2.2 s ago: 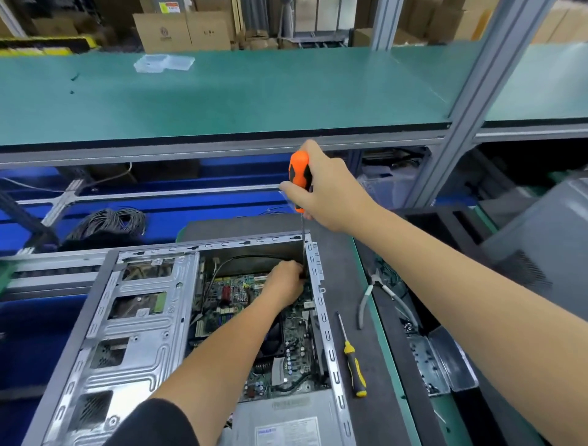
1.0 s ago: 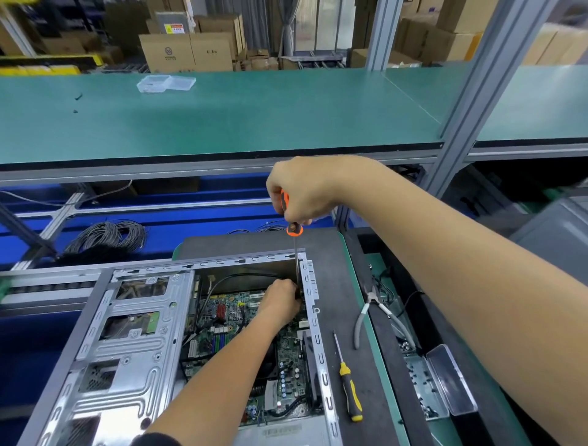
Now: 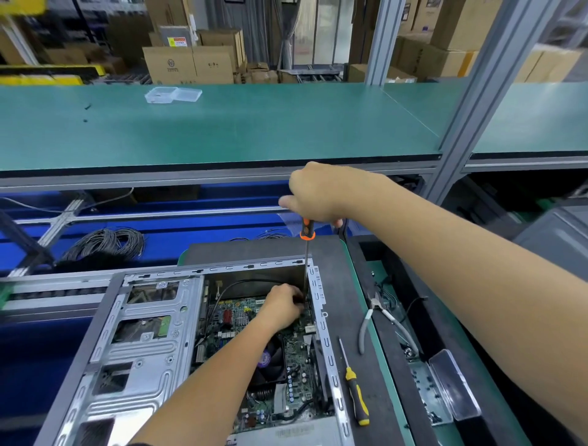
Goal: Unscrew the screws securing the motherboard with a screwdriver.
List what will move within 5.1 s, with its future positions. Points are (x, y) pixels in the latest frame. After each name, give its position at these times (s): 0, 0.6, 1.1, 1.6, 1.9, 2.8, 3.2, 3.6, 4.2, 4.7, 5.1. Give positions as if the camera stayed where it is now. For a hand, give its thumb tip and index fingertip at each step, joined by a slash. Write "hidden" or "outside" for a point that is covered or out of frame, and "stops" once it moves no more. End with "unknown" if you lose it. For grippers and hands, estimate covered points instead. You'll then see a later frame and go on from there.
long screwdriver with orange and black handle: (308, 237) (304, 236) (309, 235) (303, 235) (302, 231) (392, 184) (456, 270) (462, 315) (513, 327) (501, 324) (514, 311)
left hand: (301, 303)/(303, 296) (300, 303)/(298, 301) (301, 303)/(299, 302) (298, 303)/(295, 302) (302, 302)/(296, 300) (376, 306)/(372, 313) (430, 358)/(417, 350) (429, 373)/(422, 373) (434, 378)/(441, 382) (430, 375)/(435, 373) (439, 374)/(452, 384)
right hand: (282, 196)/(312, 203) (282, 197)/(298, 198) (286, 186)/(299, 191) (288, 202)/(296, 196) (289, 205)/(297, 196) (379, 113)/(426, 119) (484, 234)/(516, 240) (498, 289)/(518, 290) (493, 317)/(511, 317) (486, 315)/(498, 314) (495, 267)/(512, 273)

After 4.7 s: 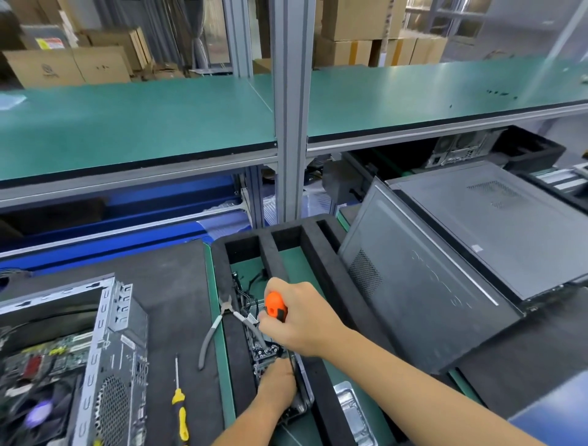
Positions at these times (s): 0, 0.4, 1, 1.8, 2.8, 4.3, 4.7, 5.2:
long screwdriver with orange and black handle: (278, 315) (260, 304) outside (39, 284) (78, 273) (79, 277) (85, 276) (88, 268)
left hand: (283, 371)/(294, 366) (276, 371)/(292, 377) (85, 309)/(104, 318) (104, 359)/(111, 355) (114, 347)/(126, 339) (117, 347)/(134, 334) stops
right hand: (261, 310)/(279, 305) (240, 261)/(259, 263) outside outside outside outside outside outside/(9, 231)

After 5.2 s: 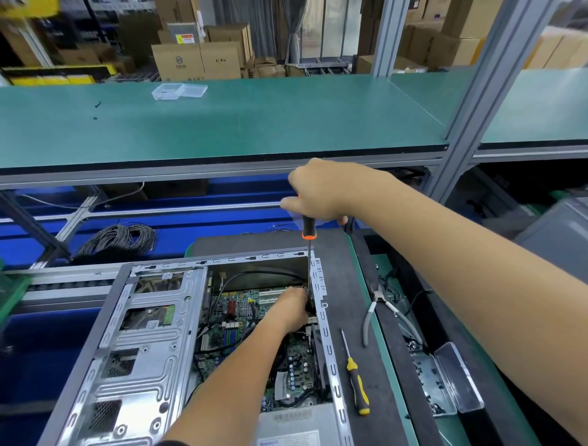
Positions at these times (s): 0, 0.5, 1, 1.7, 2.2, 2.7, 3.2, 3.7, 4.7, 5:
long screwdriver with orange and black handle: (310, 238) (307, 243) (307, 241) (306, 218) (312, 156) (533, 215) outside outside (549, 327) (476, 315)
left hand: (299, 308)/(304, 303) (301, 307)/(304, 301) (303, 310)/(307, 300) (298, 298)/(303, 300) (305, 279)/(301, 288) (401, 317)/(403, 328) (465, 371)/(464, 384) (446, 386)/(454, 394) (453, 377)/(445, 400) (420, 306)/(419, 324)
right hand: (285, 200)/(306, 200) (278, 216)/(293, 215) (307, 215)/(288, 199) (286, 168)/(311, 175) (300, 42)/(343, 66) (483, 61)/(545, 99) (556, 225)/outside (529, 262)/(570, 281) (438, 247)/(452, 251) (400, 245)/(415, 251)

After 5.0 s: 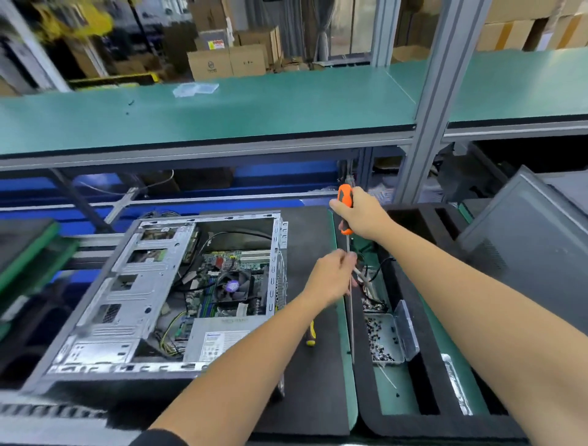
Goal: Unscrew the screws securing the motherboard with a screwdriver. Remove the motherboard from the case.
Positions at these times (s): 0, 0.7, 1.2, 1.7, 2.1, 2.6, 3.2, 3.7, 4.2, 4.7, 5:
long screwdriver with orange and black handle: (347, 235) (311, 240) (295, 262) (295, 262) (295, 262) (295, 262) (295, 262) (295, 262) (295, 262) hidden hidden
left hand: (349, 252)/(351, 268) (318, 273)/(315, 273) (314, 284)/(312, 273) (306, 291)/(308, 284) (304, 304)/(311, 289) (307, 299)/(307, 288) (316, 256)/(312, 255) (231, 256)/(236, 256) (229, 296)/(228, 270) (224, 311)/(227, 279) (224, 313)/(228, 280)
right hand: (331, 200)/(345, 205) (309, 252)/(322, 247) (318, 262)/(321, 268) (314, 267)/(312, 276) (317, 274)/(318, 282) (319, 278)/(317, 286) (316, 233)/(310, 241) (242, 239)/(235, 242) (239, 272)/(238, 265) (236, 312)/(244, 273) (236, 304)/(241, 276)

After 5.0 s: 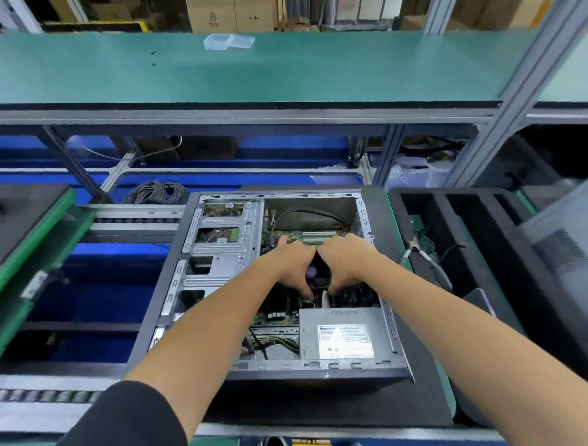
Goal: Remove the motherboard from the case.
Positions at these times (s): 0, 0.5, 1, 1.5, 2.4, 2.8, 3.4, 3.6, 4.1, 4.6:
green motherboard with black CPU fan: (312, 275) (314, 273) (314, 273) (314, 272) (305, 273) (313, 276) (308, 278) (305, 278) (297, 285) (309, 287)
left hand: (313, 299)/(312, 264) (311, 297)/(312, 261) (311, 294)/(308, 263) (311, 293)/(311, 262) (303, 295)/(300, 260) (310, 296)/(307, 253) (300, 296)/(321, 246) (297, 297)/(309, 252) (320, 287)/(321, 250) (340, 276)/(334, 257)
right hand: (326, 290)/(325, 260) (328, 287)/(326, 256) (323, 293)/(326, 257) (313, 290)/(326, 257) (313, 273)/(320, 256) (340, 231)/(328, 231) (338, 234)/(330, 236) stops

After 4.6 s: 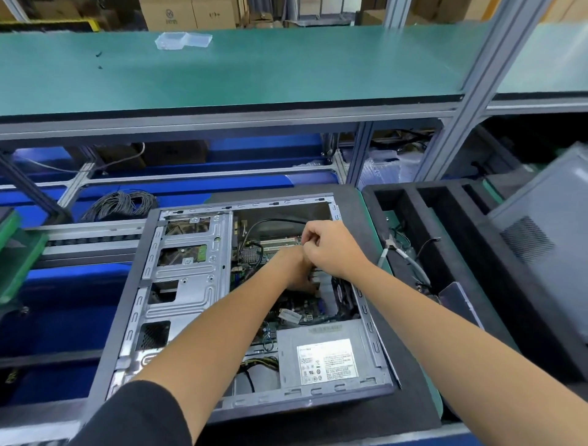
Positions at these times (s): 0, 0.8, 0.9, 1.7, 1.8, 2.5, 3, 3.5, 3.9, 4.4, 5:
green motherboard with black CPU fan: (288, 298) (289, 294) (289, 294) (288, 297) (288, 295) (290, 301) (277, 274) (270, 274) (264, 282) stops
left hand: (319, 285)/(311, 265) (314, 276)/(309, 265) (312, 276)/(309, 264) (312, 281)/(305, 266) (312, 281)/(305, 264) (313, 279)/(306, 266) (316, 319)/(307, 299) (304, 305)/(301, 301) (299, 300)/(304, 291) (304, 304)/(304, 299) (307, 315)/(307, 308)
right hand: (313, 243)/(304, 246) (310, 241)/(304, 234) (312, 239)/(304, 232) (316, 244)/(308, 240) (317, 244)/(307, 243) (317, 250)/(306, 249) (314, 251)/(307, 250) (312, 250)/(309, 253) (311, 255)/(309, 257) (312, 257)/(312, 259) (314, 251)/(312, 255)

